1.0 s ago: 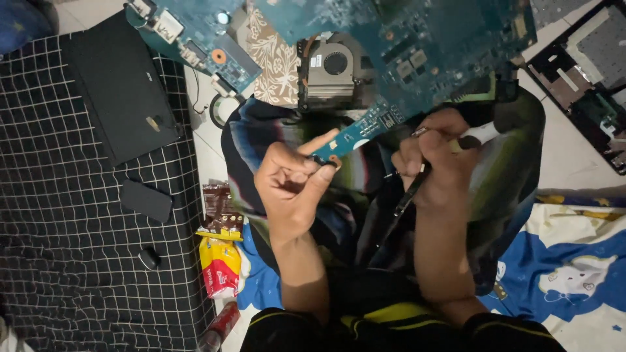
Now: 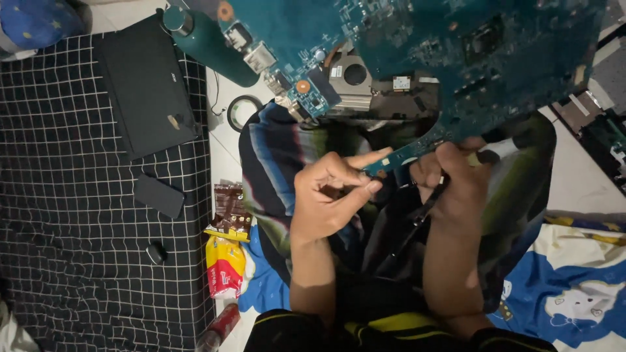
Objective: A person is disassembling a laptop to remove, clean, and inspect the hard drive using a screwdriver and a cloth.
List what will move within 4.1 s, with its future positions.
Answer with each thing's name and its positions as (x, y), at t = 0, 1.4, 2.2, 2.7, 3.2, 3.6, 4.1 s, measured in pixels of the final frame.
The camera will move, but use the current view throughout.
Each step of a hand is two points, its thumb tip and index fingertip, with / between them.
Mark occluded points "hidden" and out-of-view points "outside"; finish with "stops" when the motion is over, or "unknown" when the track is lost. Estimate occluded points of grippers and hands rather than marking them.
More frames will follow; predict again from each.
teal laptop motherboard: (416, 54) (292, 116) (296, 117) (337, 186) (330, 158) (312, 136) (324, 131)
screwdriver with black and white handle: (481, 157) (526, 179) (537, 199) (518, 195) (509, 203) (509, 210) (511, 210)
slim black hard drive: (419, 217) (423, 198) (432, 199) (421, 203) (417, 210) (415, 210) (420, 211)
left hand: (379, 185)/(362, 188) (315, 170)/(329, 168) (317, 173)/(332, 198) (324, 173)/(325, 135) (336, 166)/(338, 142) (323, 175)/(318, 189) (333, 173)/(321, 202)
right hand: (442, 147)/(463, 142) (462, 149)/(464, 151) (481, 157)/(484, 157) (461, 160)/(466, 160) (476, 212)/(449, 169) (474, 213)/(458, 172) (495, 216)/(450, 173)

